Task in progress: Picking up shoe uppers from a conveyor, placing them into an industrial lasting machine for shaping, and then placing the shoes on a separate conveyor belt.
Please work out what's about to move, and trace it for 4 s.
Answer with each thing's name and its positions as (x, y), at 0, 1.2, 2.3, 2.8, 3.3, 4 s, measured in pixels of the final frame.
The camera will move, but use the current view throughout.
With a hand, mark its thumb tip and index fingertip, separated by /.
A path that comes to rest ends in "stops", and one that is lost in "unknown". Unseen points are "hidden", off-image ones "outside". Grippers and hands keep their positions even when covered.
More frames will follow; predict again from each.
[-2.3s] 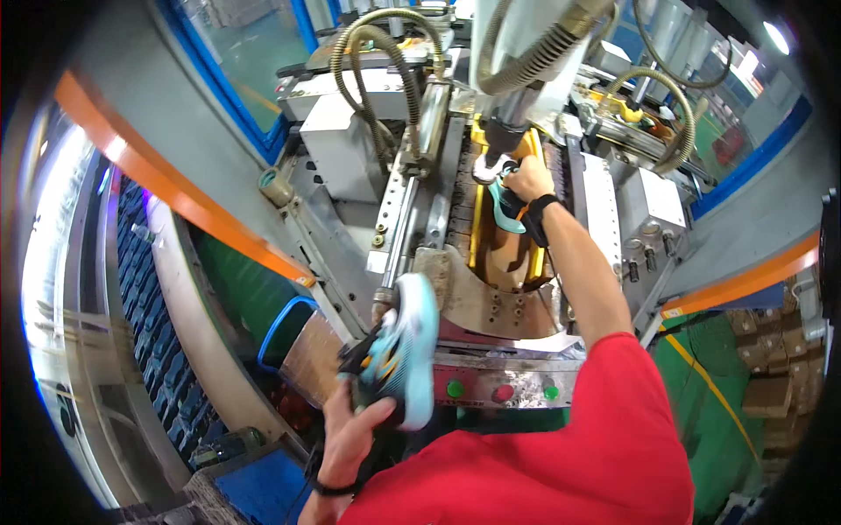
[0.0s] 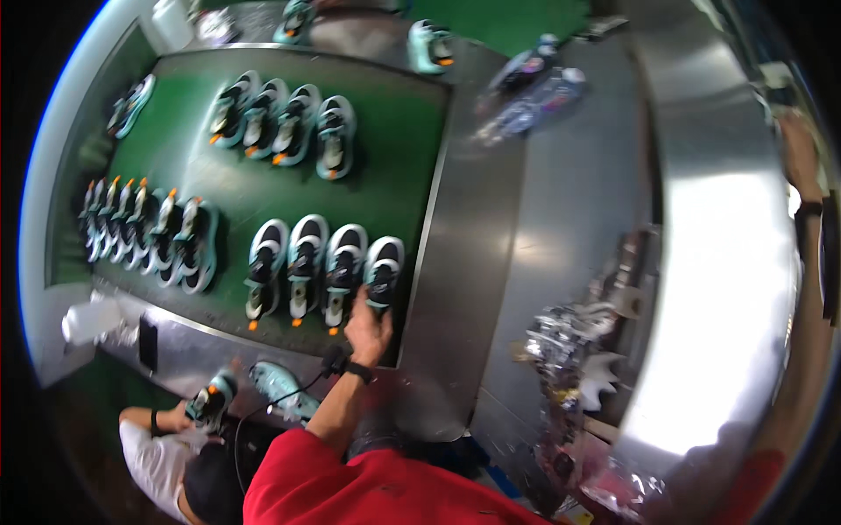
black and turquoise sneaker: (384, 272) hidden hidden hidden (367, 278) (367, 278)
black and turquoise sneaker: hidden hidden outside outside outside (423, 377)
left hand: (386, 313)/(364, 286) outside outside outside outside (417, 386)/(412, 373)
right hand: (789, 135)/(781, 106) outside outside outside outside (654, 523)/(664, 519)

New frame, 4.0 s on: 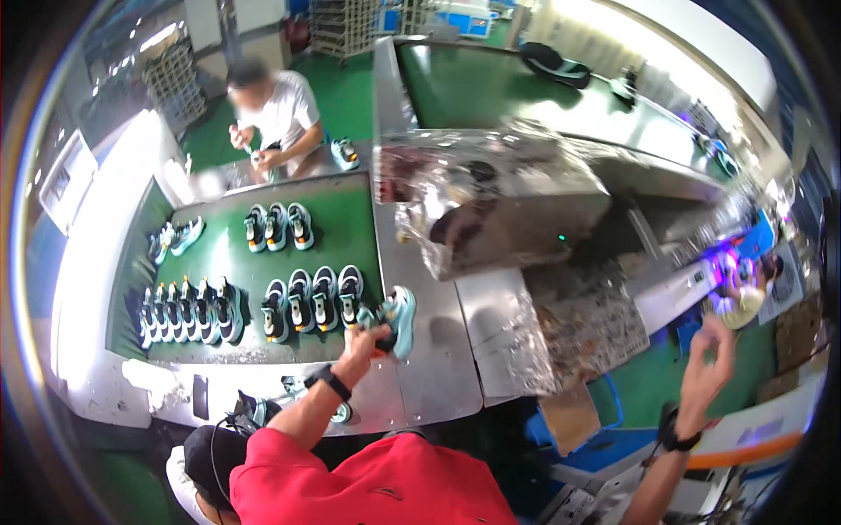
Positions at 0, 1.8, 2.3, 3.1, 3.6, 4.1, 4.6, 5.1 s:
black and turquoise sneaker: (392, 323) hidden hidden hidden hidden (336, 300) stops
black and turquoise sneaker: hidden (663, 449) outside hidden outside outside hidden hidden
black and turquoise sneaker: hidden hidden hidden outside outside (575, 516) (422, 390) (360, 289)
left hand: (387, 328)/(385, 326) (643, 414)/(654, 456) outside outside (626, 508)/(629, 496) (531, 506)/(540, 494) (414, 381)/(405, 377) (373, 317)/(351, 305)
right hand: (703, 334)/(711, 321) (723, 405)/(727, 383) outside unknown

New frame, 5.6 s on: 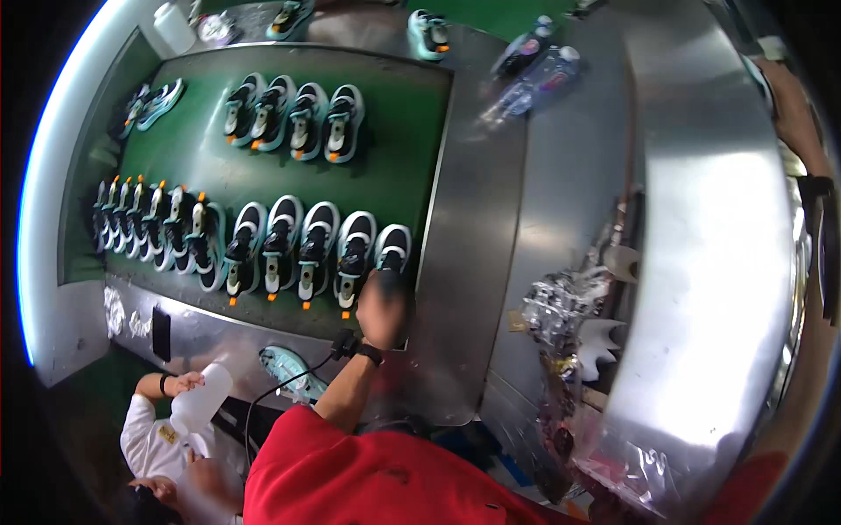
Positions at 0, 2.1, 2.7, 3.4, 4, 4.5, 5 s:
black and turquoise sneaker: (390, 259) hidden hidden hidden hidden hidden (370, 268)
black and turquoise sneaker: hidden outside outside outside outside outside (455, 457)
left hand: (399, 294)/(374, 270) outside outside outside outside outside (449, 467)/(441, 458)

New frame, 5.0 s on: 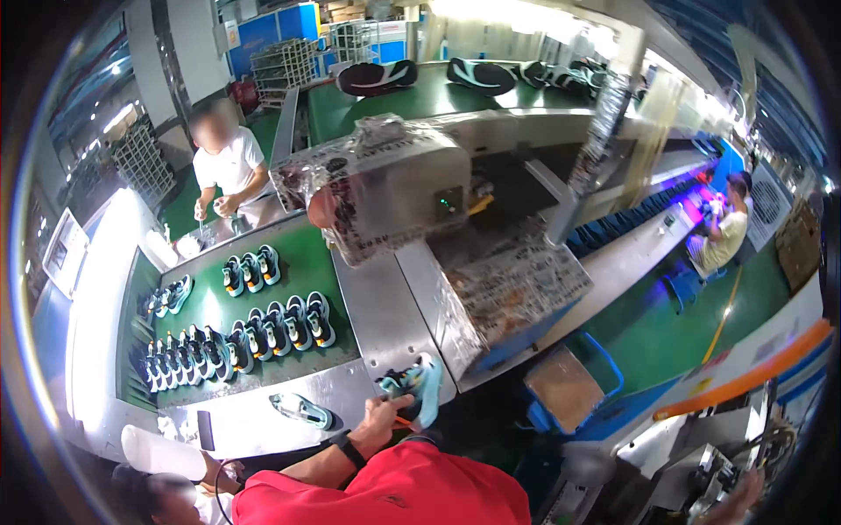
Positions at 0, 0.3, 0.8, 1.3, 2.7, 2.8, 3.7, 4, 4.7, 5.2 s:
black and turquoise sneaker: hidden hidden hidden hidden outside outside (600, 461) (538, 473) (346, 340) (337, 310)
black and turquoise sneaker: (414, 388) (341, 297) (297, 247) hidden hidden hidden hidden hidden (290, 256) (290, 256)
black and turquoise sneaker: (481, 75) (481, 75) (524, 75) (459, 61) hidden hidden outside outside hidden hidden
left hand: (411, 397)/(408, 399) (341, 304)/(341, 309) (299, 263)/(289, 261) (399, 326)/(415, 328) outside outside (588, 475)/(589, 462) (528, 478)/(526, 476) (348, 345)/(341, 346) (352, 324)/(330, 321)

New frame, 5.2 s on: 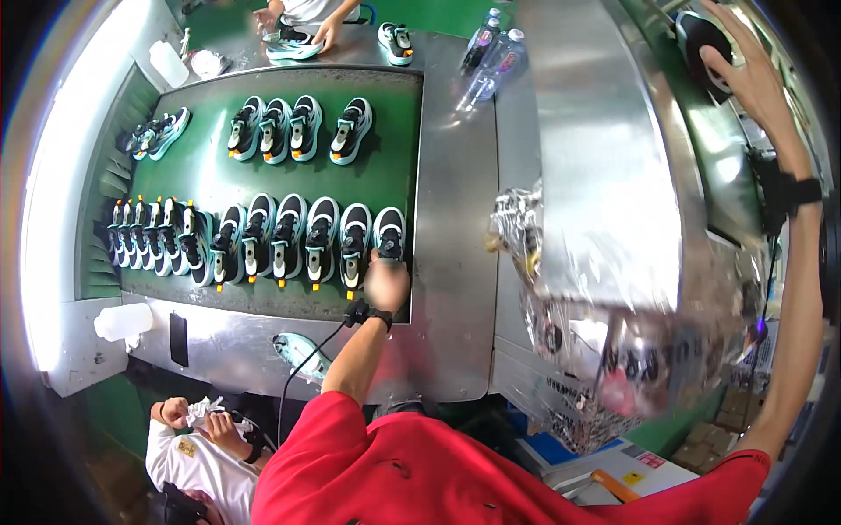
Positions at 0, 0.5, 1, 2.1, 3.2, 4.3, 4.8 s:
black and turquoise sneaker: hidden hidden hidden outside (561, 499) (538, 519) (514, 517)
black and turquoise sneaker: (706, 55) (724, 94) (713, 455) outside outside outside outside
left hand: (402, 266)/(374, 249) (393, 269)/(368, 248) (615, 443)/(619, 443) outside (568, 522)/(569, 510) outside/(542, 520) (501, 512)/(501, 508)
right hand: (712, 53)/(710, 13) (741, 117)/(746, 101) (765, 445)/(774, 427) outside outside outside outside

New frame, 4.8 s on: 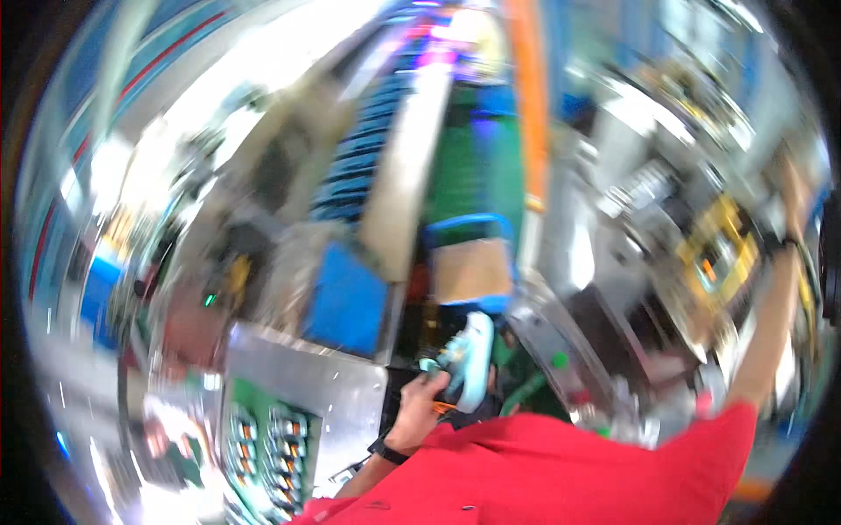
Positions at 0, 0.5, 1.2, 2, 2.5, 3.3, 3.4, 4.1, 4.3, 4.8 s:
black and turquoise sneaker: (464, 364) (321, 407) (251, 401) (173, 381) hidden hidden hidden hidden hidden hidden
black and turquoise sneaker: hidden hidden hidden hidden (683, 298) (703, 256) (705, 262) (580, 232) (555, 253) (571, 280)
black and turquoise sneaker: hidden (159, 244) (154, 252) (153, 237) (459, 270) (730, 403) (738, 393) (698, 270) (709, 255) (709, 255)
left hand: (444, 382)/(447, 378) (326, 414)/(331, 409) (247, 403)/(248, 407) (232, 328)/(258, 298) (441, 286)/(450, 255) (693, 280)/(683, 257) (689, 277)/(680, 258) (500, 283)/(505, 269) (480, 290)/(483, 282) (491, 307)/(495, 303)
right hand: (776, 164)/(783, 161) (606, 120)/(613, 101) (165, 225)/(150, 231) (139, 206)/(151, 189) (505, 302)/(515, 260) (721, 425)/(739, 424) (733, 408)/(749, 407) (703, 267)/(717, 268) (674, 276)/(685, 268) (554, 334)/(560, 323)

